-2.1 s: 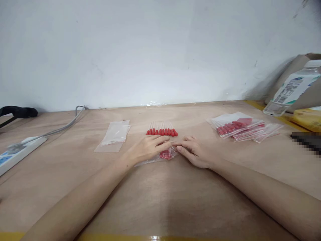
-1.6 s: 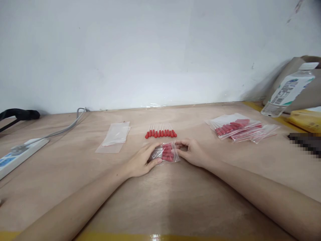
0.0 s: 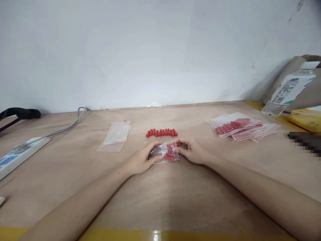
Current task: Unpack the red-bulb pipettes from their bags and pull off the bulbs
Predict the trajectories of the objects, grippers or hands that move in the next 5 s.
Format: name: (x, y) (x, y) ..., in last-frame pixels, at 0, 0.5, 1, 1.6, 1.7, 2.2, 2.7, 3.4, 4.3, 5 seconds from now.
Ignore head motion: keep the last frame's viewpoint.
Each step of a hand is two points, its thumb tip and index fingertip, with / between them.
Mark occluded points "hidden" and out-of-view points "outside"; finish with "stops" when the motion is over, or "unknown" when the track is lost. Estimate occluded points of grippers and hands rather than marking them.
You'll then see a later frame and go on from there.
bunch of red-bulb pipettes: (171, 146) (179, 144) (198, 121) (179, 130) stops
bunch of red-bulb pipettes: hidden (167, 156) (167, 156) (167, 156) (167, 156) (167, 156) (167, 156) (167, 156) (174, 145) (199, 114)
left hand: (162, 157)/(163, 144) (161, 157)/(163, 145) (161, 157)/(162, 145) (161, 157)/(163, 146) (161, 157)/(162, 146) (161, 157)/(163, 146) (161, 157)/(163, 146) (161, 157)/(162, 145) (162, 161)/(164, 144) (162, 163)/(170, 151)
right hand: (175, 149)/(169, 146) (182, 140)/(182, 138) (202, 116)/(204, 115) (179, 134)/(174, 131) (178, 134)/(174, 129) (180, 132)/(179, 131) (179, 128)/(175, 127) (177, 153)/(174, 152) (177, 150)/(173, 143) (201, 116)/(199, 111)

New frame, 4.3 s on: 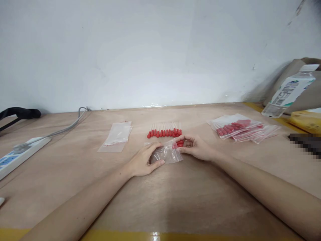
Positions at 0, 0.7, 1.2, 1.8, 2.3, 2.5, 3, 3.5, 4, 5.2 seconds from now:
clear zip bag of pipettes: (165, 154) (159, 157) (155, 158) (154, 160) (152, 162) (142, 143) (119, 135) stops
clear zip bag of pipettes: (229, 125) (229, 125) (229, 125) (229, 125) (229, 124) (229, 123) (229, 114) (176, 152) (163, 170) (178, 156)
bunch of red-bulb pipettes: (176, 145) (200, 115) (184, 130) stops
left hand: (164, 162)/(165, 145) (164, 164)/(172, 152) (167, 164)/(171, 149) (157, 148)/(159, 144) (153, 150)/(148, 149) (139, 134)/(135, 129) (115, 128)/(109, 121) (158, 138)/(160, 136) (160, 147)/(161, 138) (166, 154)/(160, 160)
right hand: (178, 150)/(175, 143) (202, 117)/(201, 112) (187, 133)/(182, 131) (186, 135)/(183, 131) (218, 125)/(221, 123) (222, 126)/(223, 124) (225, 111)/(224, 110) unknown

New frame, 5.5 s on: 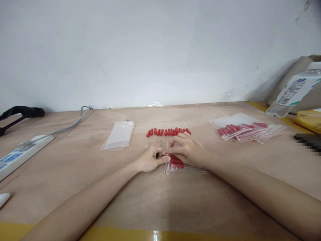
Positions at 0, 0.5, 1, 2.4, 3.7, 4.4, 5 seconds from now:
clear zip bag of pipettes: (184, 159) (185, 162) (185, 162) (180, 155) (181, 151) stops
bunch of red-bulb pipettes: hidden hidden hidden hidden (173, 154) (161, 149) (149, 124)
left hand: (172, 158)/(165, 162) (174, 162)/(165, 163) (171, 153)/(167, 158) (159, 152)/(164, 154) (169, 159)/(173, 154) (154, 152)/(157, 147) (149, 126)/(151, 124)
right hand: (171, 151)/(167, 155) (170, 154)/(169, 157) (172, 150)/(170, 153) (185, 170)/(183, 153) (186, 159)/(179, 153) (188, 158)/(180, 151) (188, 158)/(180, 151)

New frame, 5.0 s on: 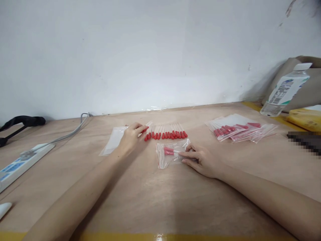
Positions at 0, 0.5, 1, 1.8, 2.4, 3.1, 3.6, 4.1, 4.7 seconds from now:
clear zip bag of pipettes: (174, 153) (174, 153) (174, 153) (175, 156) (174, 156) (172, 156) (172, 156) (170, 157) (119, 138)
bunch of red-bulb pipettes: (146, 129) (148, 135) (147, 136) (148, 135) (148, 135) hidden hidden hidden hidden
bunch of red-bulb pipettes: (172, 151) (172, 151) (172, 151) (172, 157) (167, 157) (150, 132) stops
left hand: (146, 131)/(149, 128) (153, 140)/(152, 129) (151, 140)/(150, 134) (166, 159)/(168, 153) (162, 159)/(163, 157) (151, 127)/(154, 125) (156, 135)/(158, 133) (163, 158)/(162, 152) (116, 143)/(112, 141)
right hand: (185, 160)/(177, 153) (185, 160)/(177, 154) (185, 160)/(178, 154) (185, 159)/(182, 155) (186, 160)/(181, 158) (186, 161)/(182, 158) (186, 160)/(180, 157) stops

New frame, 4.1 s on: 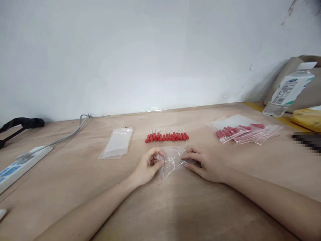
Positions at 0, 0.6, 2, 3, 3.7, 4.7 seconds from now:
clear zip bag of pipettes: (172, 161) (119, 141) (116, 142) stops
clear zip bag of pipettes: (224, 130) (224, 130) (224, 130) (224, 130) (224, 130) (216, 132)
bunch of red-bulb pipettes: (150, 136) (150, 136) (153, 135) (158, 136) (158, 136) hidden
left hand: (165, 161)/(163, 155) (116, 145)/(112, 144) (160, 133)/(156, 136) (163, 137)/(163, 130) (164, 136)/(161, 134) (141, 136)/(143, 134)
right hand: (187, 165)/(181, 159) (189, 165)/(183, 158) (188, 165)/(183, 160) (188, 165)/(183, 160) (188, 165)/(183, 160) (207, 140)/(210, 144)

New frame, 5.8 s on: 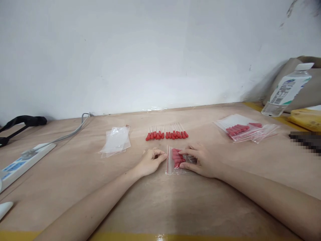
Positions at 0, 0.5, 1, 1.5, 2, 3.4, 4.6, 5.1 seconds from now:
right hand: (182, 166)/(178, 155) (182, 166)/(178, 155) (182, 166)/(178, 154) (180, 155)/(176, 157) (172, 153)/(170, 157) (171, 153)/(170, 156) (183, 160)/(183, 155) (187, 159)/(187, 153)

